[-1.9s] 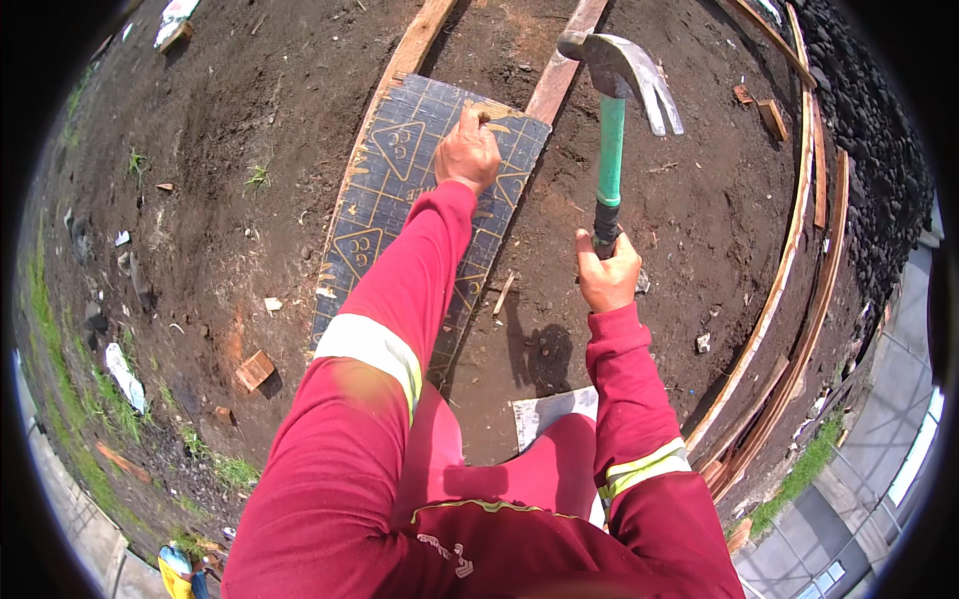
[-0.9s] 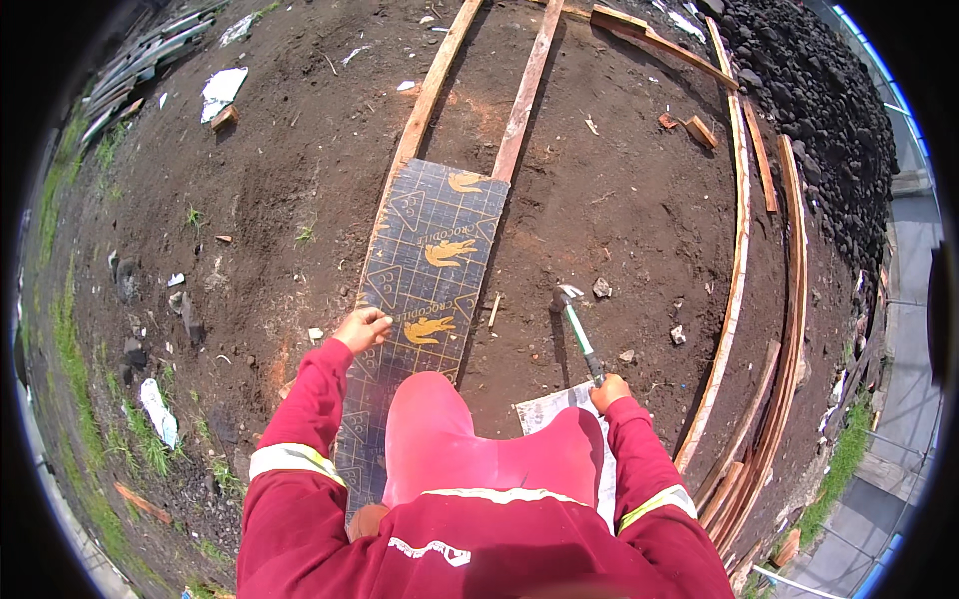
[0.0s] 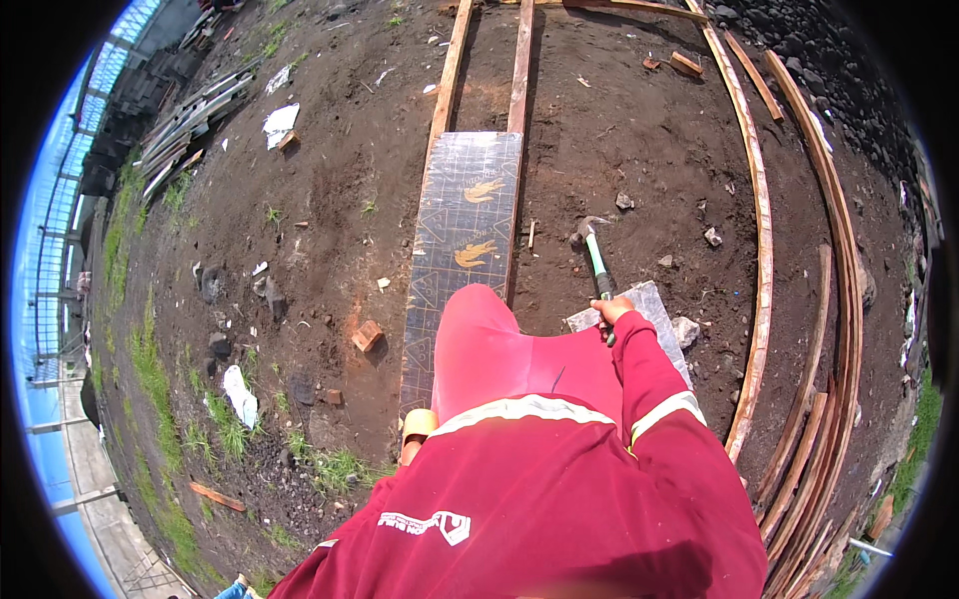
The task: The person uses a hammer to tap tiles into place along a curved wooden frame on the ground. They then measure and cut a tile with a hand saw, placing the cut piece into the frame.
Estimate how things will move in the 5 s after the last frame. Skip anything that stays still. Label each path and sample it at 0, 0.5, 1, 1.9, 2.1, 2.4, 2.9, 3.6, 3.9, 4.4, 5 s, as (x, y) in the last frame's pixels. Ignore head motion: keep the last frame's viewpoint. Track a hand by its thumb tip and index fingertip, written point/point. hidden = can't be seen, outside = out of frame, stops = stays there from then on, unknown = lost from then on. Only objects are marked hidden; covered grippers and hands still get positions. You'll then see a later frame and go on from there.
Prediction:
green-handled claw hammer: (595, 258) (598, 258) (598, 258) (600, 264) (600, 264) (590, 251) (543, 185) (550, 150) (589, 148) (646, 43) (640, 56)
left hand: (428, 415)/(427, 411) (425, 436)/(422, 439) (430, 444)/(425, 452) (423, 254)/(425, 247) (468, 186)/(471, 184) (504, 182)/(502, 180) (513, 188)/(511, 186) (506, 207)/(487, 185) (493, 243)/(462, 211) unknown
right hand: (591, 303)/(601, 310) (592, 301)/(598, 308) (592, 303)/(599, 309) (600, 313)/(608, 318) (601, 319)/(608, 325) (593, 313)/(599, 317) (551, 247)/(564, 247) (558, 218)/(569, 217) (562, 212)/(568, 214) (567, 109)/(574, 111) (559, 130)/(562, 132)

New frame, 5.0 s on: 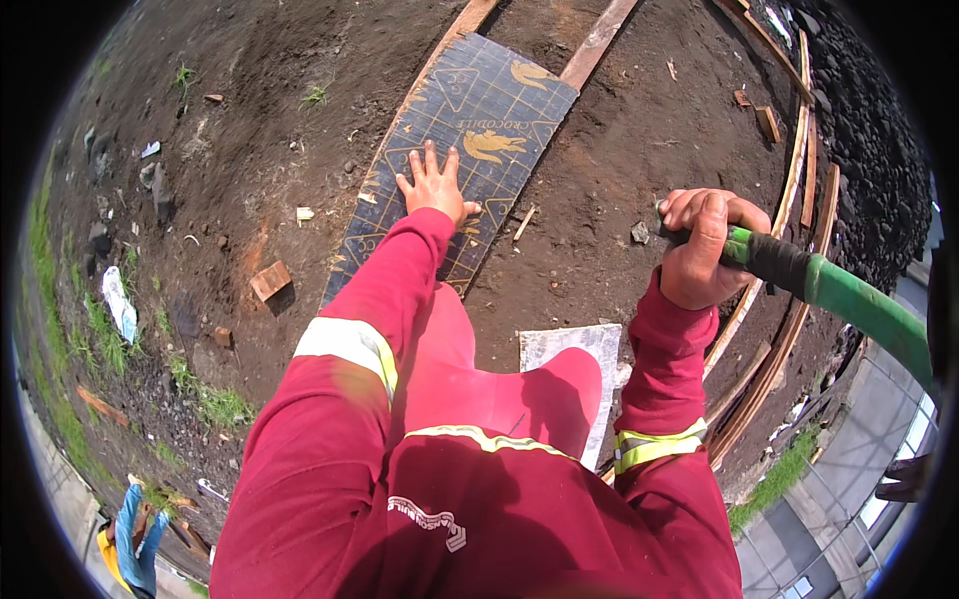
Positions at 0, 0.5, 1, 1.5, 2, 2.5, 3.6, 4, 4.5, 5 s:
green-handled claw hammer: (854, 297) (574, 194) (550, 181) (546, 183) (532, 241) (544, 208) (631, 364) (627, 384) (635, 388) (637, 387)
right hand: (691, 208)/(694, 214) (551, 266)/(562, 263) (545, 245)/(556, 237) (543, 252)/(545, 249) (517, 307)/(526, 305) (522, 287)/(534, 283) (623, 407)/(634, 402) (612, 415)/(624, 407) (637, 409)/(640, 398) (648, 405)/(654, 394)

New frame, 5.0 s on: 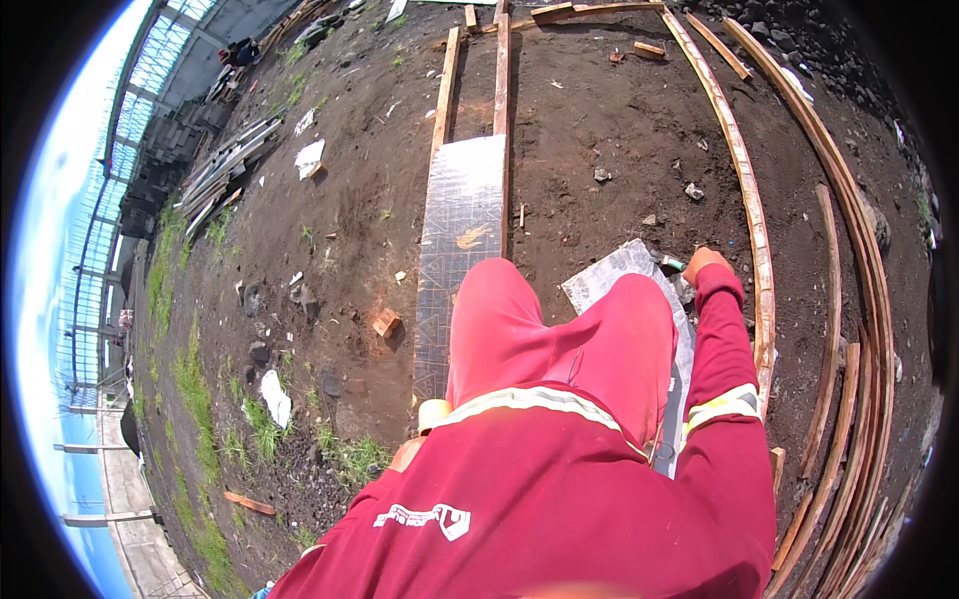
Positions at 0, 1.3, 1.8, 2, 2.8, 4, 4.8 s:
green-handled claw hammer: (673, 264) (689, 272) (712, 308) (702, 303) (712, 271) stops
left hand: (451, 429)/(453, 423) (509, 349)/(486, 302) (485, 339)/(461, 297) (485, 340)/(462, 297) (501, 373)/(470, 324) (501, 536)/(479, 504) (350, 522)/(357, 524)
right hand: (695, 270)/(700, 264) (710, 292)/(720, 287) (711, 356)/(723, 354) (692, 352)/(705, 354) (718, 322)/(730, 313) (629, 410)/(641, 407) (719, 320)/(726, 322)

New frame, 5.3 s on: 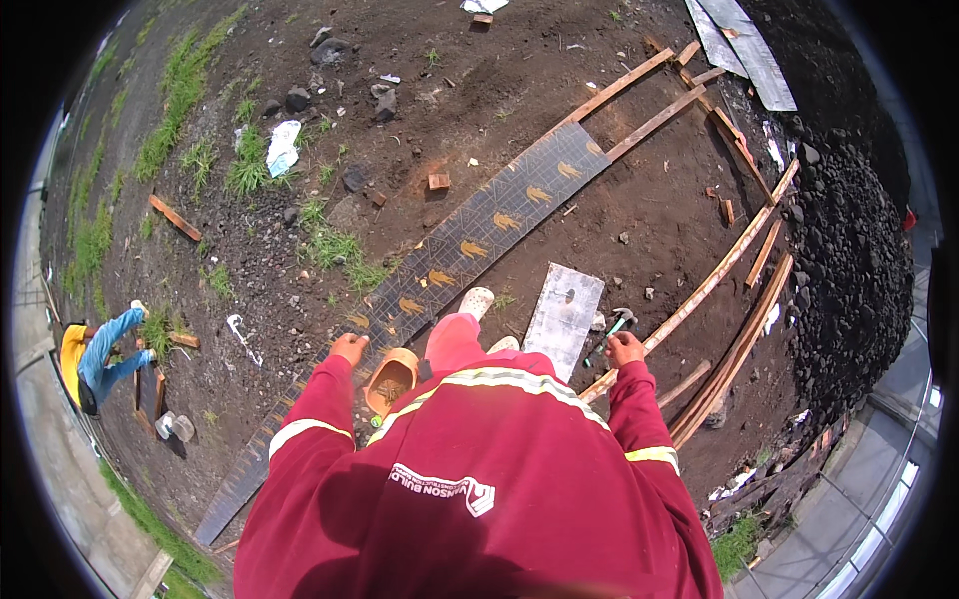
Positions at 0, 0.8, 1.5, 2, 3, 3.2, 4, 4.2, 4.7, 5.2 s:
left hand: (367, 336)/(357, 337) (436, 242)/(422, 233) (490, 274)/(481, 265) (541, 323)/(537, 312) (557, 375)/(560, 365) (546, 419)/(548, 406) (522, 413)/(525, 416) (516, 473)/(523, 461) (466, 423)/(461, 403) (332, 435)/(319, 421)
right hand: (608, 336)/(610, 338) (546, 440)/(544, 441) (417, 474)/(410, 473) (419, 497)/(412, 491) (338, 423)/(335, 425) (331, 440)/(327, 434) (344, 494)/(341, 488) (336, 491)/(333, 485) (402, 546)/(400, 543) (458, 560)/(457, 558)

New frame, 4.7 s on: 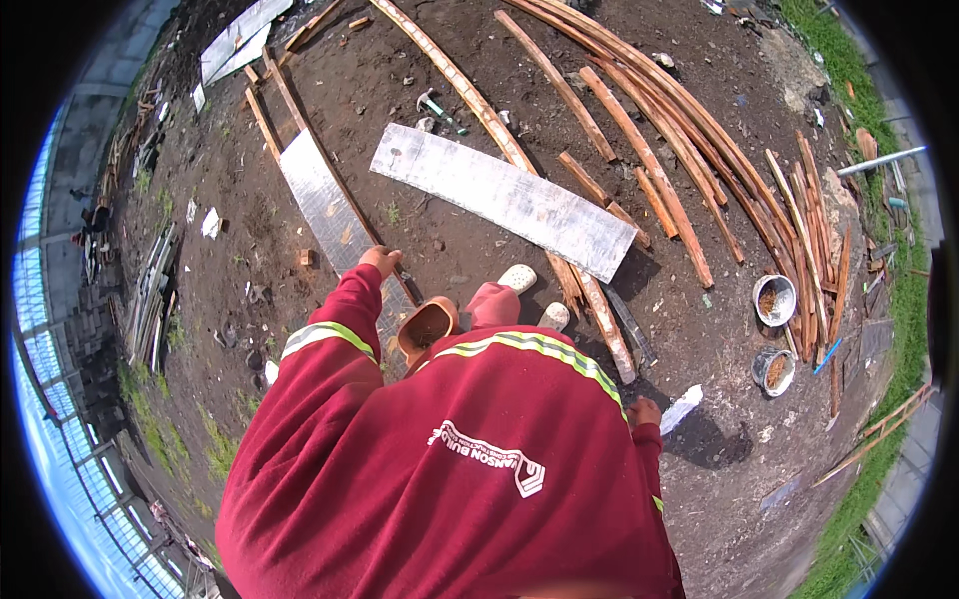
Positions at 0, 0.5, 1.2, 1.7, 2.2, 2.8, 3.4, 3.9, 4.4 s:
left hand: (400, 253)/(391, 255) (412, 400)/(406, 408) (385, 264)/(382, 267) (590, 157)/(582, 156) (620, 300)/(617, 289) (673, 386)/(676, 375) (661, 494)/(665, 488) (598, 532)/(600, 527) (621, 519)/(623, 517)
right hand: (638, 395)/(637, 396) (676, 323)/(676, 322) (626, 392)/(623, 396) (452, 438)/(441, 439) (459, 442)/(452, 437) (443, 434)/(439, 429) (513, 364)/(510, 352) (551, 376)/(552, 361) (535, 422)/(533, 409)

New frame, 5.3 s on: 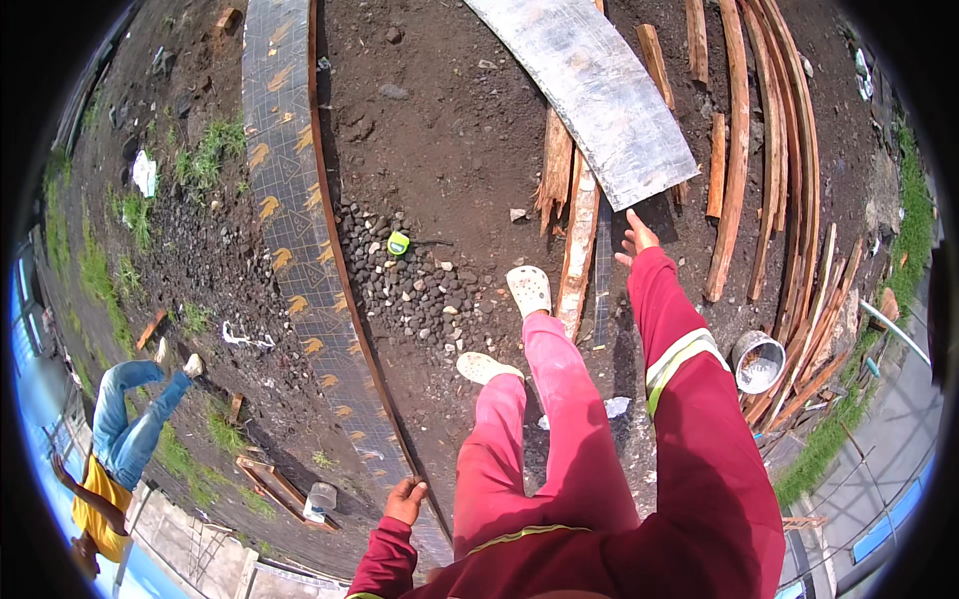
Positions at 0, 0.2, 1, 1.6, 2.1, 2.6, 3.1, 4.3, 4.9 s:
pale grey plywood panel: (592, 82) (607, 111) (491, 88) (471, 80) (411, 116) stops
left hand: (422, 484)/(422, 480) (419, 491)/(420, 491) (409, 475)/(415, 479) (451, 496)/(442, 476) (430, 490)/(438, 472) (390, 532)/(397, 525) (331, 503)/(340, 492) (335, 539)/(344, 532) (294, 523)/(298, 515)
right hand: (629, 210)/(634, 220) (647, 176)/(649, 195) (570, 265)/(567, 276) (640, 317)/(647, 310) (171, 270)/(181, 251) (303, 349)/(307, 336) (224, 443)/(225, 434) (253, 501)/(252, 494) (288, 530)/(288, 525)

